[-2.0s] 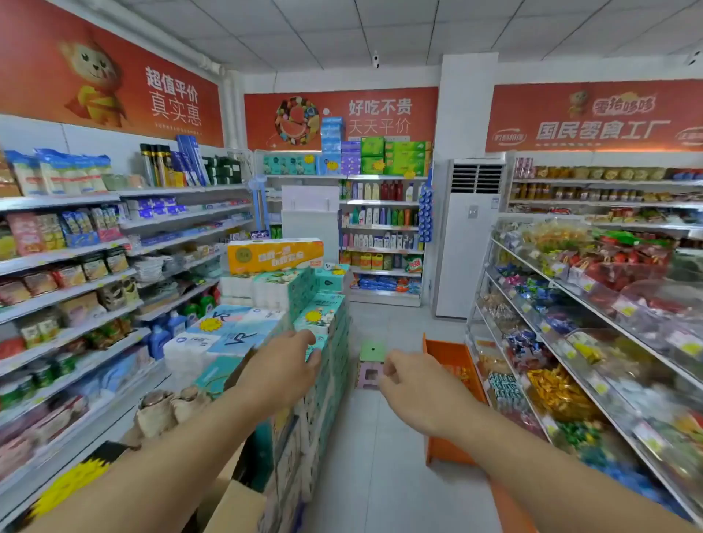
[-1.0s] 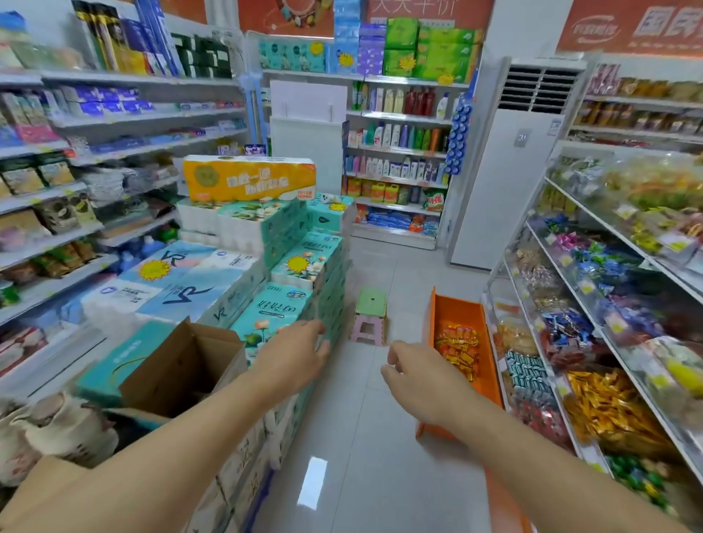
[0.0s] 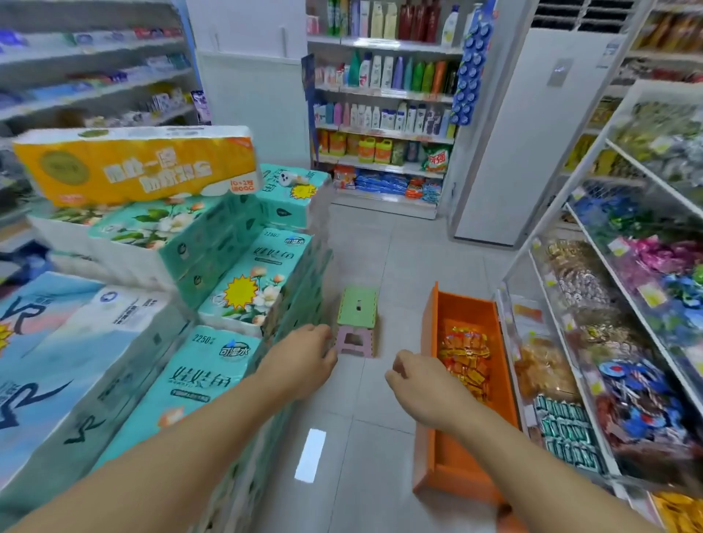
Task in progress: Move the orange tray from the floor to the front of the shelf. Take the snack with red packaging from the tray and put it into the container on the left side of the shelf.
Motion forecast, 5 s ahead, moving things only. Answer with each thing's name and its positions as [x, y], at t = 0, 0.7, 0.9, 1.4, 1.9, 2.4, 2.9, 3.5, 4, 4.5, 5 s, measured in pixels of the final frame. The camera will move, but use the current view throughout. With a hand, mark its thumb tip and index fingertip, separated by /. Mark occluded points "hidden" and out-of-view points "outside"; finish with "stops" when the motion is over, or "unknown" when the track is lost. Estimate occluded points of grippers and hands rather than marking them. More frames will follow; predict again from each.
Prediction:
left hand: [334, 346]/[328, 343] [376, 238]/[375, 240] [387, 229]/[386, 232] [427, 208]/[428, 211] [493, 215]/[496, 218] [481, 264]/[484, 267] [460, 307]/[470, 310] [458, 297]/[463, 297] [457, 320]/[463, 323] [453, 341]/[468, 348] [476, 325]/[474, 318]
right hand: [389, 367]/[394, 375] [400, 255]/[403, 262] [409, 241]/[413, 247] [446, 219]/[449, 225] [493, 222]/[492, 227] [482, 275]/[481, 276] [462, 328]/[471, 333] [456, 318]/[460, 320] [456, 334]/[470, 338] [458, 355]/[476, 365] [479, 331]/[492, 340]

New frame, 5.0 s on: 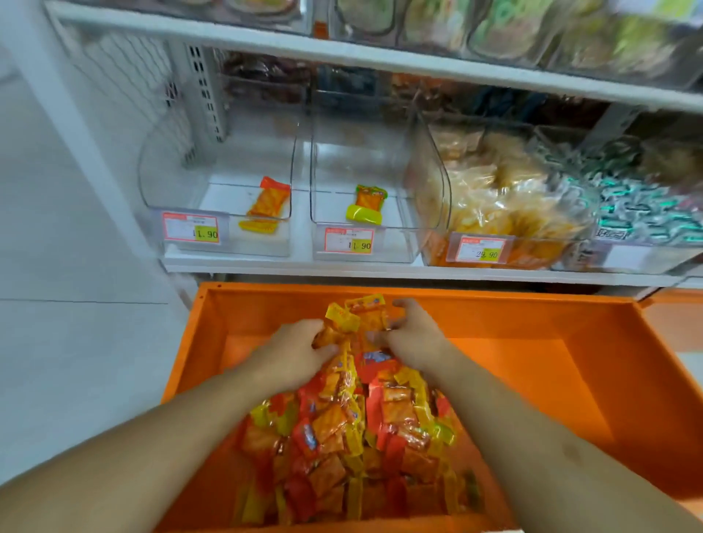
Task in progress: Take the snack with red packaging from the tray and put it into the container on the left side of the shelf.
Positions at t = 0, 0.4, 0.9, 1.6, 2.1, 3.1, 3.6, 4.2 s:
orange snack packet with red and yellow ends: [335, 327] [297, 306] [282, 259] [277, 264] [276, 253] hidden hidden hidden
orange snack packet with red and yellow ends: [371, 324] [370, 307] [358, 262] [353, 267] [345, 281] [309, 285] [243, 157] [279, 166]
left hand: [341, 349]/[322, 353] [292, 352]/[294, 293] [250, 298]/[293, 254] [258, 240]/[273, 258] [265, 253]/[279, 265] [310, 301]/[312, 281] [247, 165]/[233, 157] [288, 165]/[271, 177]
right hand: [365, 340]/[386, 308] [373, 321]/[388, 304] [364, 274]/[371, 261] [371, 302]/[342, 239] [371, 271]/[368, 256] [327, 269]/[339, 255] [282, 206]/[273, 144] [289, 210]/[274, 154]

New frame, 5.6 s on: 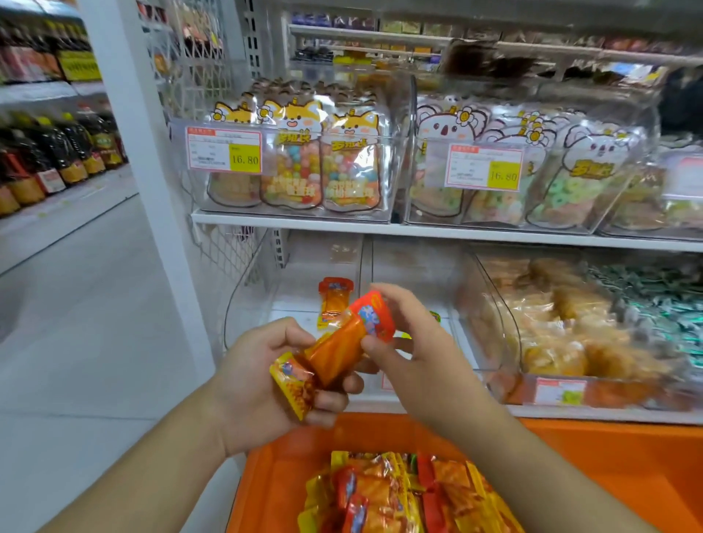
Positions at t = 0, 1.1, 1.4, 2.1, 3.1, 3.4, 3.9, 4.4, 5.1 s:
orange snack packet with red and yellow ends: [333, 354] [306, 297] [310, 302] [313, 294] [315, 293] [317, 300] stops
left hand: [321, 345]/[368, 367] [302, 302]/[305, 291] [302, 303]/[301, 294] [340, 325]/[343, 296] [331, 332]/[349, 297] [330, 325]/[343, 291] [362, 428]/[376, 411] [368, 514]/[357, 468] [368, 520]/[368, 502]
right hand: [366, 336]/[364, 294] [364, 373]/[347, 324] [367, 382]/[350, 329] [391, 377]/[375, 349] [388, 388]/[372, 361] [394, 391]/[369, 352] [423, 495]/[409, 436] outside/[389, 478] outside/[394, 514]

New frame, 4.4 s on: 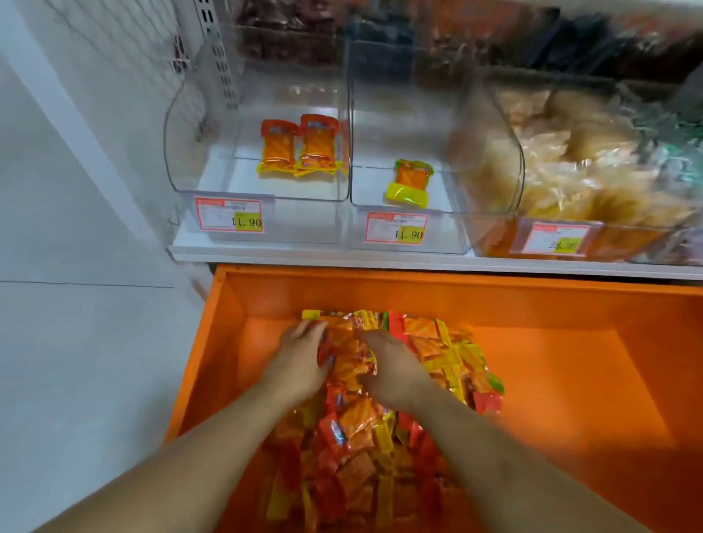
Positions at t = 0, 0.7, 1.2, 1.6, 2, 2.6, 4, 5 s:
orange snack packet with red and yellow ends: hidden [344, 358] [344, 271] [326, 279] [311, 223] [227, 68] hidden hidden
orange snack packet with red and yellow ends: hidden hidden [382, 298] [436, 271] [355, 259] [260, 118] [249, 144] [251, 143]
left hand: [336, 359]/[327, 322] [335, 363]/[336, 350] [354, 316]/[359, 292] [317, 276]/[335, 267] [358, 277]/[357, 237] [179, 134]/[150, 60] [170, 152]/[138, 74] [172, 155]/[142, 75]
right hand: [360, 381]/[359, 330] [354, 388]/[362, 358] [381, 326]/[417, 352] [433, 252]/[439, 254] [360, 246]/[388, 246] [243, 119]/[275, 128] [252, 173]/[264, 130] [249, 168]/[263, 123]

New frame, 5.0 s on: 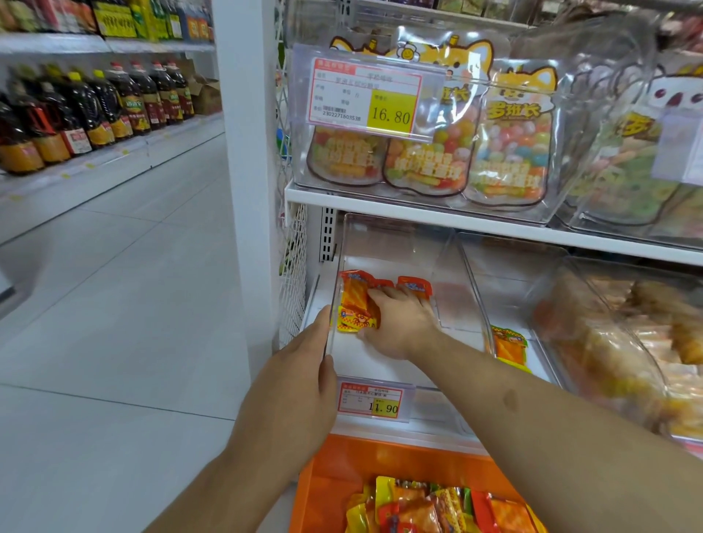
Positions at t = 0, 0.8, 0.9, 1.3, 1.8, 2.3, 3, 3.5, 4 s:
orange snack packet with red and yellow ends: hidden hidden hidden hidden hidden outside outside [599, 507] [622, 488]
left hand: [334, 346]/[328, 283] [341, 360]/[333, 295] [353, 374]/[351, 306] outside outside/[445, 514] outside outside outside outside/[605, 524]
right hand: [357, 328]/[369, 286] [380, 334]/[377, 301] [402, 357]/[394, 312] outside outside outside outside [685, 530]/outside outside/[622, 472]

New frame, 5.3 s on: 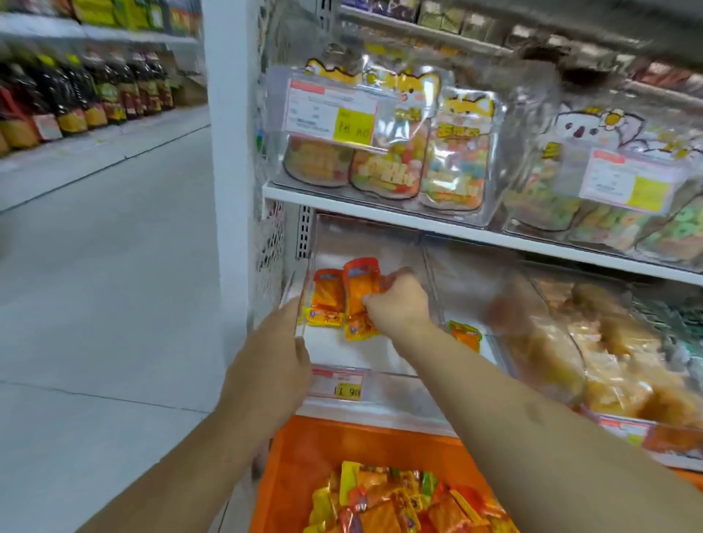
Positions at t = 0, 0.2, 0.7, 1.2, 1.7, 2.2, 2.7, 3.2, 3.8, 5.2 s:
orange snack packet with red and yellow ends: hidden hidden hidden hidden hidden hidden [452, 526] [452, 526] [454, 532] [508, 517]
left hand: [300, 332]/[313, 291] [293, 326]/[306, 283] [298, 326]/[302, 281] [300, 327]/[301, 282] [303, 328]/[300, 280] [312, 328]/[308, 281] [415, 510]/[413, 478] outside/[396, 486] outside/[374, 529] outside/[429, 532]
right hand: [366, 292]/[385, 284] [364, 281]/[388, 276] [358, 282]/[370, 293] [360, 293]/[376, 287] [343, 308]/[351, 290] [360, 307]/[356, 287] [494, 525]/[483, 522] outside/[452, 491] outside/[456, 529] [507, 512]/[533, 532]

